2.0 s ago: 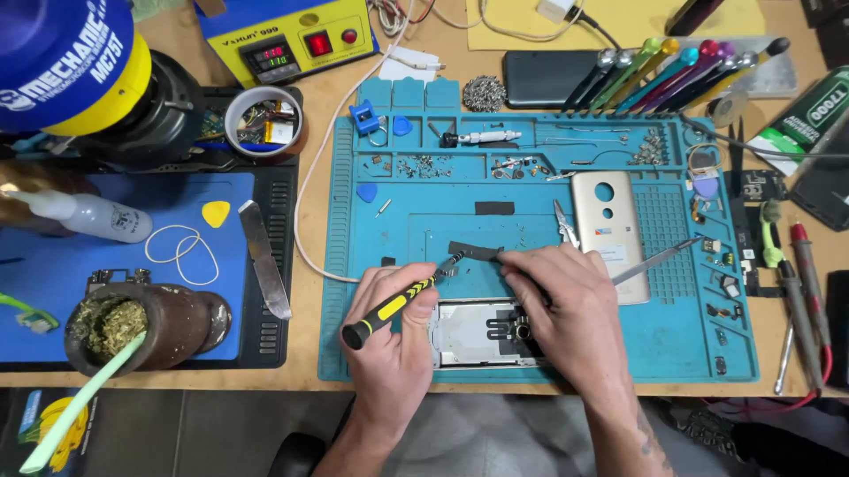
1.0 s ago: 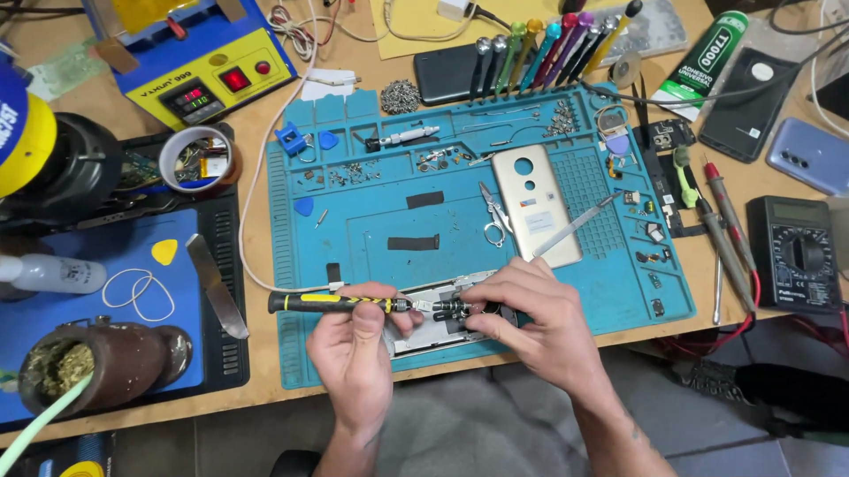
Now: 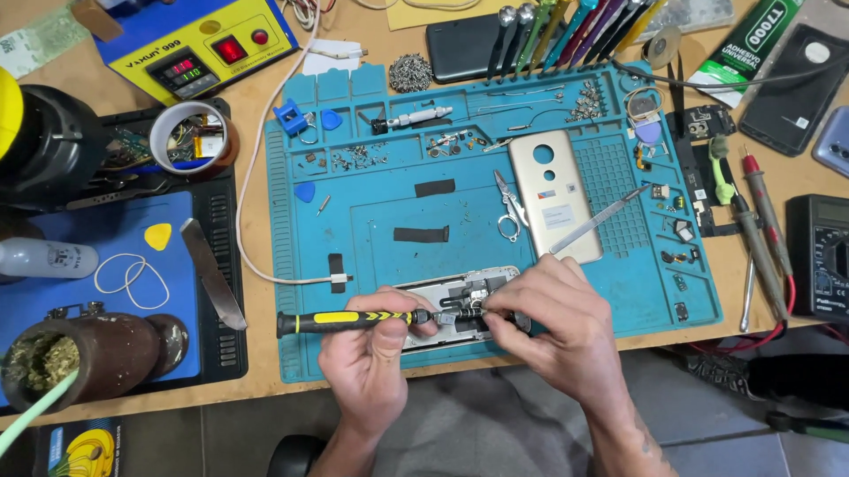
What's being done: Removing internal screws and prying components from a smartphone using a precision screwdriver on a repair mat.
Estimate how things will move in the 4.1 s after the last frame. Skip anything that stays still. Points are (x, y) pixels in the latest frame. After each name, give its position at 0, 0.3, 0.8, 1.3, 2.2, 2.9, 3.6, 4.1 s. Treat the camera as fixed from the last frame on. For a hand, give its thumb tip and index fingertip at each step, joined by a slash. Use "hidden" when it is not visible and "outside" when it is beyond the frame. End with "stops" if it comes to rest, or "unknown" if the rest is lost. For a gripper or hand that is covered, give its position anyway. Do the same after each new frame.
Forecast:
black and yellow precision screwdriver: (382, 319) (380, 338) (462, 334) (535, 354) hidden hidden hidden hidden
left hand: (392, 320)/(412, 312) (408, 340)/(423, 327) (501, 330)/(496, 316) (559, 336)/(544, 323) (524, 312)/(537, 318) (521, 316)/(523, 328) (536, 322)/(548, 318) (533, 327)/(551, 324)
right hand: (482, 309)/(488, 312) (514, 321)/(519, 289) (516, 322)/(516, 285) (562, 318)/(546, 270) (498, 331)/(521, 336) (505, 317)/(560, 346) (519, 339)/(508, 309) (506, 357)/(503, 309)

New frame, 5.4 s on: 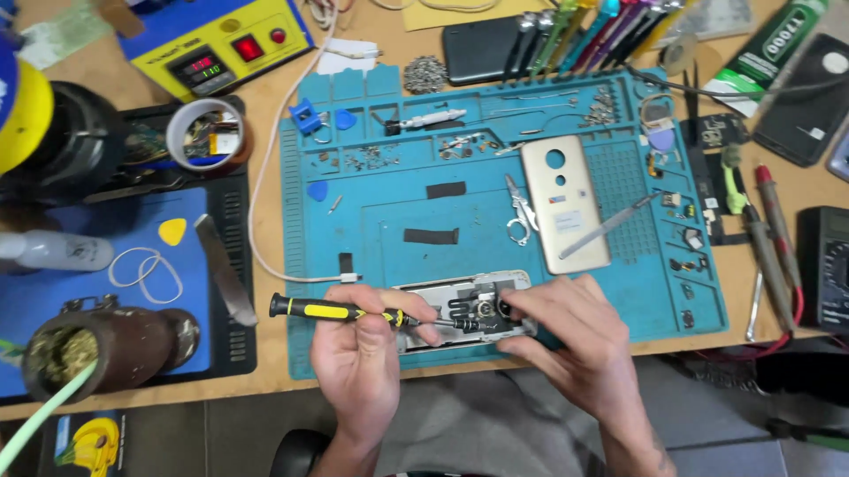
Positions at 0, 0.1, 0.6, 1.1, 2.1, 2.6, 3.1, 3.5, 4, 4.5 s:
black and yellow precision screwdriver: (377, 315) (401, 311) (415, 309) (417, 320) (471, 287) (547, 284) hidden hidden hidden hidden
left hand: (368, 317)/(382, 308) (396, 311)/(406, 307) (416, 306)/(423, 303) (427, 322)/(428, 319) (508, 284)/(497, 271) (560, 276)/(552, 274) (524, 285)/(532, 256) (530, 282)/(537, 235) (506, 251)/(525, 251) (512, 247)/(525, 249)
right hand: (495, 344)/(505, 298) (497, 340)/(505, 306) (511, 322)/(512, 322) (514, 319)/(513, 323) (486, 326)/(502, 301) (511, 331)/(520, 314) (519, 261)/(511, 218) (524, 263)/(506, 215) (510, 212)/(512, 194) (502, 225)/(534, 247)

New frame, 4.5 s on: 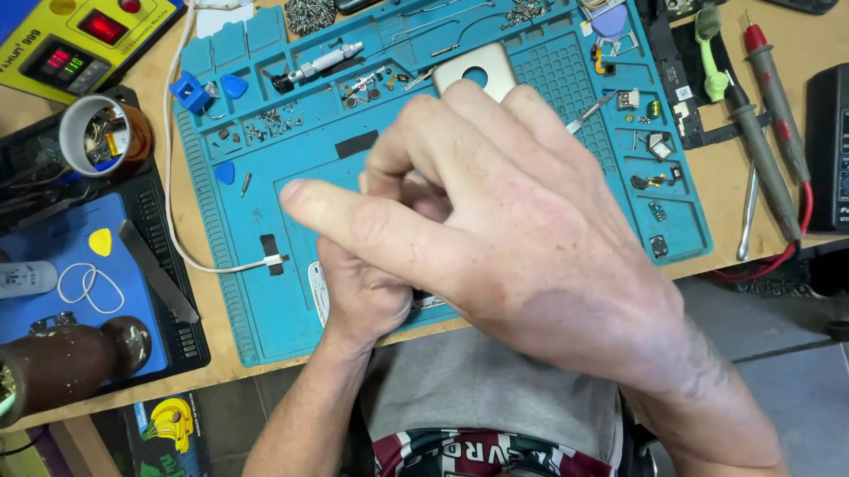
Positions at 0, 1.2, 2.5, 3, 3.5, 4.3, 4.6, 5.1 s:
black and yellow precision screwdriver: hidden hidden hidden (359, 273) (371, 308) (223, 304) (231, 293) (217, 315)
left hand: (416, 214)/(431, 214) (411, 216)/(421, 219) (401, 230)/(425, 229) (396, 257)/(384, 231) (397, 317)/(393, 298) (237, 295)/(231, 296) (250, 281)/(242, 277) (212, 319)/(220, 309)
right hand: (311, 212)/(393, 222) (381, 208)/(331, 171) (332, 242)/(445, 246) (353, 264)/(319, 200) (515, 247)/(501, 200) (503, 260)/(492, 231) (497, 259)/(485, 239) (363, 249)/(363, 233)

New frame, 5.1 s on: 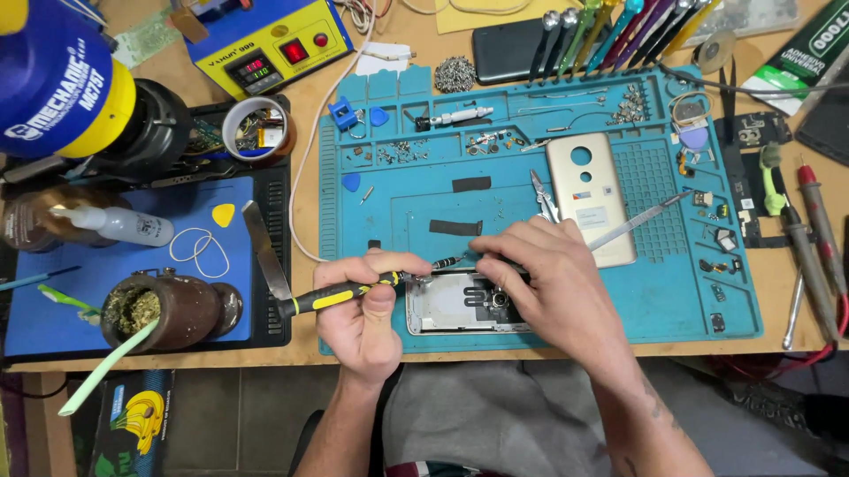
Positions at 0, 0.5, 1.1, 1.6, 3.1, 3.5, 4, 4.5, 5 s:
black and yellow precision screwdriver: (374, 285) (350, 285) (351, 272) (352, 282) (495, 280) (494, 277) hidden hidden hidden
left hand: (377, 286)/(371, 282) (354, 281)/(359, 282) (359, 268)/(353, 263) (347, 285)/(347, 275) (532, 280)/(517, 267) (532, 274)/(516, 265) (530, 260)/(547, 269) (531, 258)/(546, 246) (517, 249)/(556, 244)
right hand: (478, 263)/(475, 250) (463, 254)/(452, 257) (448, 273)/(439, 277) (450, 279)/(449, 285) (558, 301)/(569, 283) (560, 301)/(570, 281) (546, 262)/(506, 243) (558, 237)/(482, 237) (580, 228)/(490, 238)

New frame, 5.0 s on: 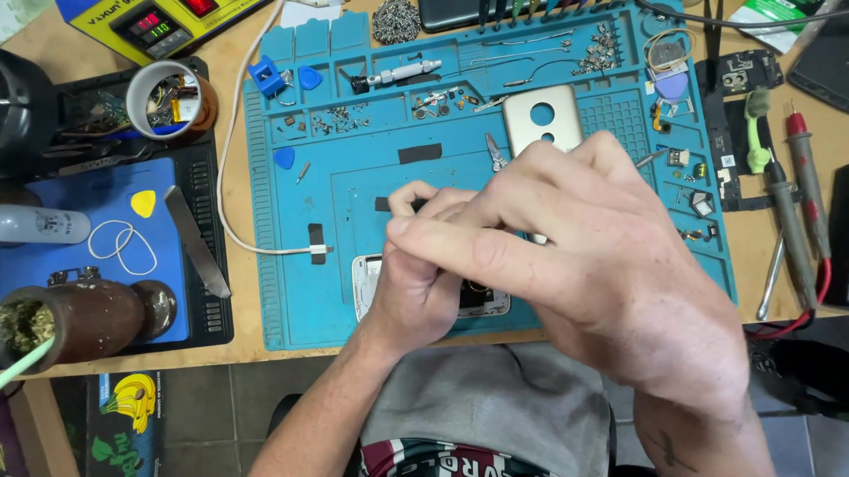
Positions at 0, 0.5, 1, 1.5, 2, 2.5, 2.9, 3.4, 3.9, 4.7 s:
black and yellow precision screwdriver: hidden hidden hidden hidden hidden (224, 249) (213, 256) (329, 260) (337, 258) (332, 276)
left hand: (462, 234)/(505, 226) (470, 235)/(507, 235) (496, 257)/(484, 213) (490, 252)/(501, 220) (469, 268)/(477, 245) (243, 235)/(259, 231) (218, 250)/(238, 245) (345, 257)/(356, 258) (351, 255)/(362, 254) (359, 277)/(366, 271)
right hand: (503, 225)/(404, 236) (511, 232)/(400, 253) (445, 250)/(435, 177) (466, 226)/(414, 209) (439, 295)/(453, 213) (417, 315)/(405, 257) (423, 308)/(424, 262) (438, 291)/(440, 289) (438, 293)/(444, 301) (436, 293)/(445, 277)

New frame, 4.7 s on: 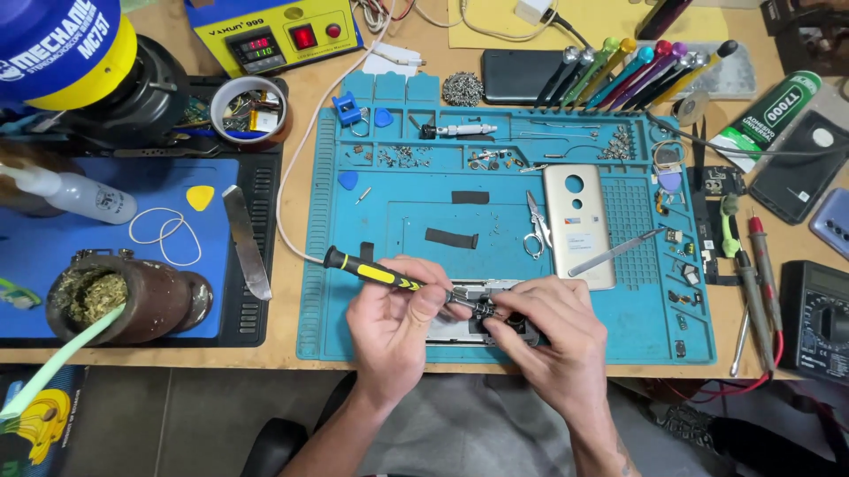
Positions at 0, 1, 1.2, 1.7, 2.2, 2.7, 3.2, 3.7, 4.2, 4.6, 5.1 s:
black and yellow precision screwdriver: (409, 284) (397, 262) (358, 248) (338, 236) (324, 267) (359, 314) (366, 281) (310, 284) (334, 274) (341, 273) (342, 272)
left hand: (436, 286)/(437, 283) (404, 258)/(410, 256) (353, 241)/(369, 241) (257, 251)/(338, 226) (185, 339)/(309, 261) (198, 430)/(344, 307) (184, 399)/(351, 272) (301, 298)/(302, 278) (331, 278)/(341, 263) (336, 279)/(342, 259) (344, 278)/(344, 260)
right hand: (483, 314)/(494, 301) (597, 303)/(637, 248) (638, 304)/(662, 245) (702, 356)/(679, 241) (713, 397)/(692, 249) (760, 398)/(736, 230) (745, 409)/(708, 248) (474, 337)/(480, 276) (454, 283)/(451, 272) (471, 272)/(467, 263) (478, 259)/(480, 272)

